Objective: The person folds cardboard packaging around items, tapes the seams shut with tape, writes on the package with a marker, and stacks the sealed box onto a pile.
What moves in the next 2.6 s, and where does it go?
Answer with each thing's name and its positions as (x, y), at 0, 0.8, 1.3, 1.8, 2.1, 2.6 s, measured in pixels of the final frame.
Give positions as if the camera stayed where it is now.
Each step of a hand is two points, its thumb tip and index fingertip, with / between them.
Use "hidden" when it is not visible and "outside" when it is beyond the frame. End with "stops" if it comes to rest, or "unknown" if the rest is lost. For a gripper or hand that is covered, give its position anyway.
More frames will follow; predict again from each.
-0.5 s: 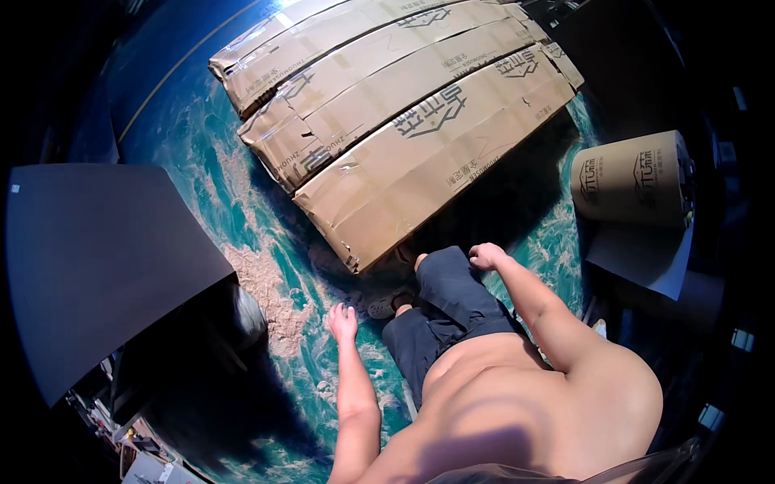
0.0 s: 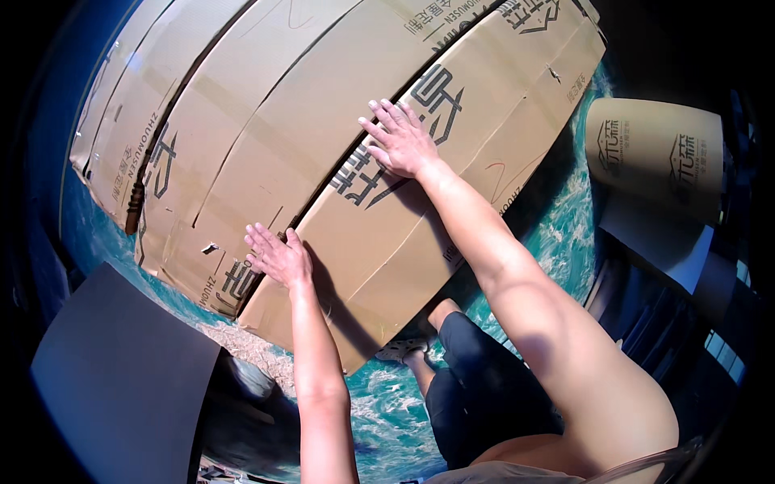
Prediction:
long printed cardboard box: (442, 163) (448, 117) (499, 273) (493, 324) (493, 324) hidden
left hand: (283, 222)/(248, 216) (266, 221)/(232, 214) (364, 396)/(347, 385) (453, 419)/(450, 411) (427, 441)/(417, 431) (356, 454)/(355, 443)
right hand: (364, 137)/(358, 106) (327, 125)/(318, 88) (449, 290)/(442, 271) (421, 379)/(413, 365) (358, 423)/(348, 415) (307, 418)/(306, 415)

